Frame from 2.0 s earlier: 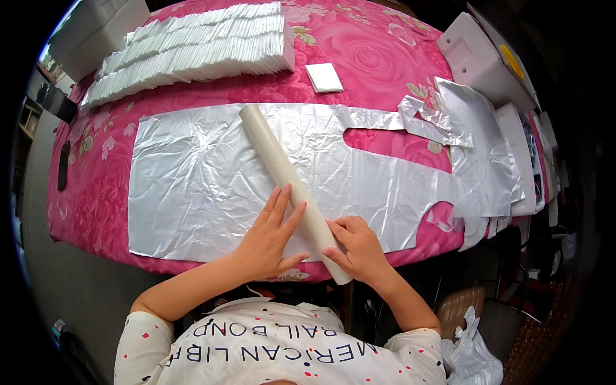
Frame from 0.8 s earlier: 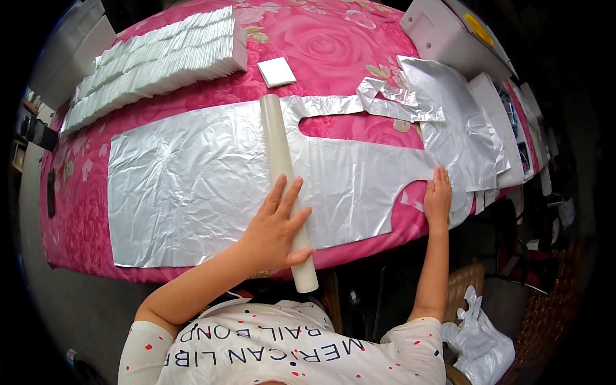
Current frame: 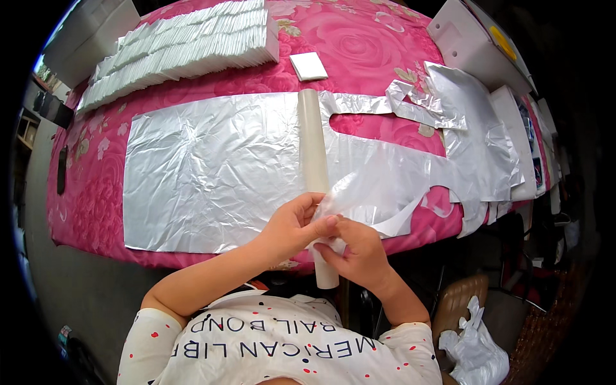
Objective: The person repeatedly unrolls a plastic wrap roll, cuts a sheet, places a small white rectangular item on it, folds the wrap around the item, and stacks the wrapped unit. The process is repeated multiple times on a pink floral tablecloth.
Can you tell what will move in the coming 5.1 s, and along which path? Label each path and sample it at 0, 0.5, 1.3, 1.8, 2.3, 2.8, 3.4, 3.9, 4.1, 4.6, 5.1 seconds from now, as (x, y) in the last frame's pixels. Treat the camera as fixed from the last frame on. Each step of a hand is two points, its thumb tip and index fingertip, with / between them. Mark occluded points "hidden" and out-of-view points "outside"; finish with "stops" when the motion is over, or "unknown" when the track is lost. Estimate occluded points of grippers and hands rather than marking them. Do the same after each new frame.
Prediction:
off-white plastic pipe: (316, 183) (316, 183) (318, 191) (315, 185) (315, 185) (315, 185) (315, 185) (307, 188) (269, 187) (164, 199) (140, 196)
thin white plastic apron: (269, 173) (262, 177) (248, 176) (250, 171) (251, 169) (237, 170) (230, 172) (223, 168) (206, 185) (157, 190) (145, 181)
left hand: (328, 220)/(332, 204) (172, 192)/(175, 192) (298, 196)/(302, 158) (302, 200)/(302, 160) (300, 202)/(301, 163) (310, 201)/(306, 162) (281, 149)/(289, 130) (254, 105)/(279, 113) (179, 139)/(209, 137) (137, 250)/(136, 232) (165, 269)/(125, 244)
right hand: (324, 244)/(329, 228) (403, 196)/(411, 181) (316, 280)/(324, 279) (324, 113)/(315, 122) (452, 95)/(446, 82) (182, 119)/(173, 112) (270, 196)/(258, 170) (316, 216)/(312, 183) (247, 240)/(235, 205) (176, 231)/(160, 199) (127, 205)/(124, 166)

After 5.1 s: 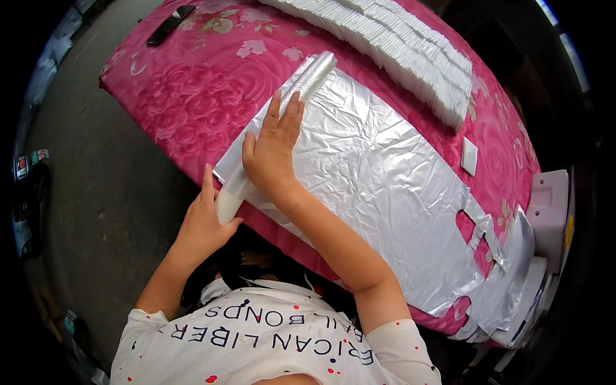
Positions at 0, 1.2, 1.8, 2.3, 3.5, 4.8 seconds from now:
off-white plastic pipe: (269, 135) (326, 235) (323, 238) (273, 274) (382, 243) (431, 174)
thin white plastic apron: (277, 120) (359, 229) (362, 229) (419, 221) (394, 215) (383, 228)
left hand: (241, 222)/(210, 166) (282, 272)/(280, 266) (271, 277)/(272, 269) (221, 283)/(226, 268) (337, 302)/(363, 269) (330, 286)/(357, 278)
right hand: (249, 132)/(281, 94) (436, 198)/(429, 192) (424, 202)/(418, 208) (476, 209)/(470, 213) (385, 262)/(398, 240) (420, 208)/(423, 187)

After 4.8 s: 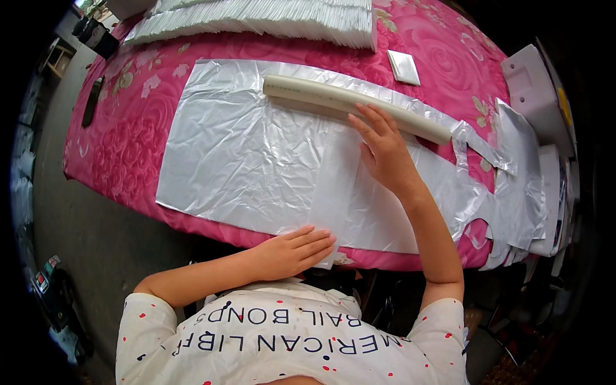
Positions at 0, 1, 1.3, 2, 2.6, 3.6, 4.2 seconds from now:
thin white plastic apron: (335, 183) (335, 169) (342, 158) (342, 162) (338, 191) (340, 162) (341, 167)
left hand: (306, 264)/(330, 246) (317, 186)/(318, 161) (334, 222)/(337, 176) (319, 200)/(328, 189) (315, 237)/(331, 199) (347, 204)/(359, 169) (355, 212)/(344, 148)
right hand: (365, 145)/(352, 121) (348, 185)/(348, 184) (347, 179)/(351, 184) (352, 186)/(346, 161) (350, 209)/(341, 201) (352, 165)/(352, 178) (355, 185)/(365, 181)

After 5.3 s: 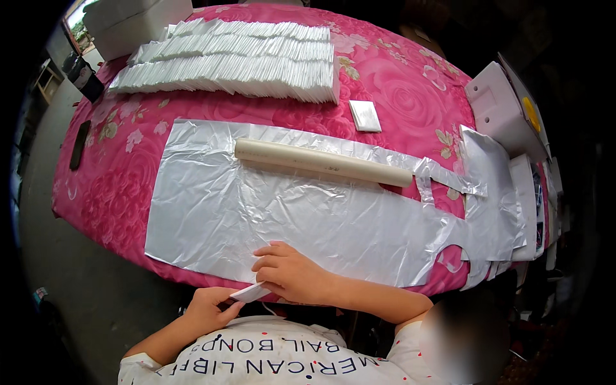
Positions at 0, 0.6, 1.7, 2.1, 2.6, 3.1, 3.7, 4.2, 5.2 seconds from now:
off-white plastic pipe: (325, 163) (325, 163) (341, 227) (353, 237) (358, 239) (357, 239) (360, 241) (360, 241) (354, 240)
thin white plastic apron: (252, 292) (369, 115) stops
left hand: (240, 305)/(243, 296) (243, 301)/(247, 290) (342, 284)/(354, 244) (351, 295)/(361, 258) (357, 299)/(367, 264) (358, 298)/(368, 263) (344, 259)/(348, 248) (324, 276)/(324, 259) (255, 229)/(255, 229)
right hand: (267, 281)/(265, 274) (377, 116)/(390, 115) (451, 230)/(463, 215) (373, 264)/(382, 235) (468, 247)/(475, 243) (462, 247)/(467, 248) (344, 308)/(339, 277) (323, 291)/(332, 275) (337, 316)/(350, 307)

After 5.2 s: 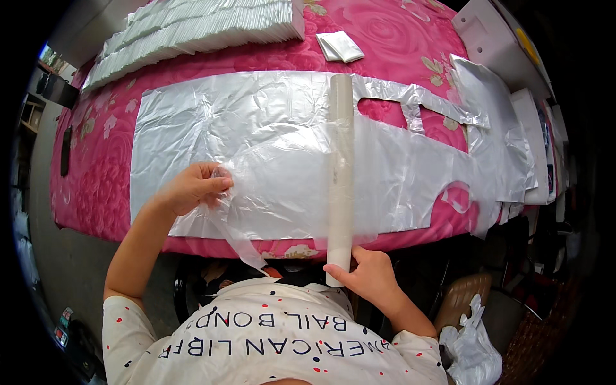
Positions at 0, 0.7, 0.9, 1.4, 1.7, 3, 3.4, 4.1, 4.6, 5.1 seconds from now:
off-white plastic pipe: (341, 179) (345, 182) (346, 183) (345, 180) (345, 180) (345, 180) (294, 174) (169, 181) (146, 177) (226, 188)
thin white plastic apron: (279, 164) (262, 160) (268, 158) (269, 154) (269, 154) (251, 150) (224, 159) (171, 170) (157, 145) (236, 163)
left hand: (229, 181)/(231, 182) (323, 187)/(328, 152) (330, 192)/(331, 153) (331, 191)/(328, 153) (327, 193)/(327, 155) (307, 89)/(319, 94) (217, 87)/(245, 91) (150, 246)/(143, 224) (143, 272)/(187, 240) (208, 241)/(226, 244)
right hand: (332, 269)/(348, 258) (338, 270)/(347, 263) (341, 270)/(347, 267) (353, 97)/(341, 117) (442, 85)/(436, 76) (357, 187)/(359, 154) (260, 219)/(245, 181) (159, 193)/(141, 173) (123, 162)/(134, 142) (220, 128)/(235, 117)

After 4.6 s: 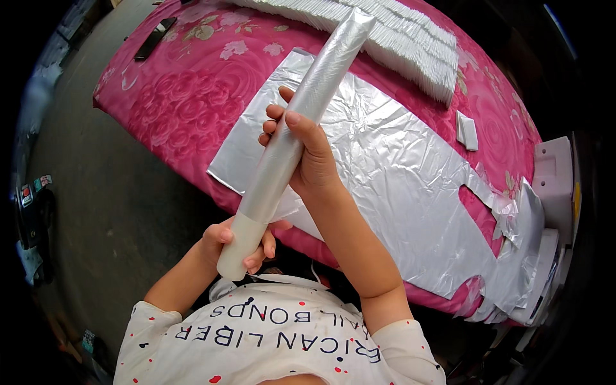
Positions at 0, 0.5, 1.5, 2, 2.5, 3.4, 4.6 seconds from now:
off-white plastic pipe: (292, 141) (339, 192) (320, 220) (314, 270) (384, 204) (442, 208) (415, 142)
thin white plastic apron: (306, 114) (359, 177) (358, 203) (403, 198) (389, 185) (375, 201) (368, 221)
left hand: (225, 233)/(285, 221) (298, 231)/(299, 237) (250, 260)/(266, 269) (242, 268)/(252, 257) (339, 270)/(366, 237) (330, 280)/(361, 253) (332, 262)/(362, 243)
right hand: (291, 112)/(284, 93) (379, 145)/(376, 137) (421, 170)/(418, 175) (461, 176)/(458, 182) (424, 149)/(423, 155) (443, 236)/(456, 213) (372, 246)/(369, 226)

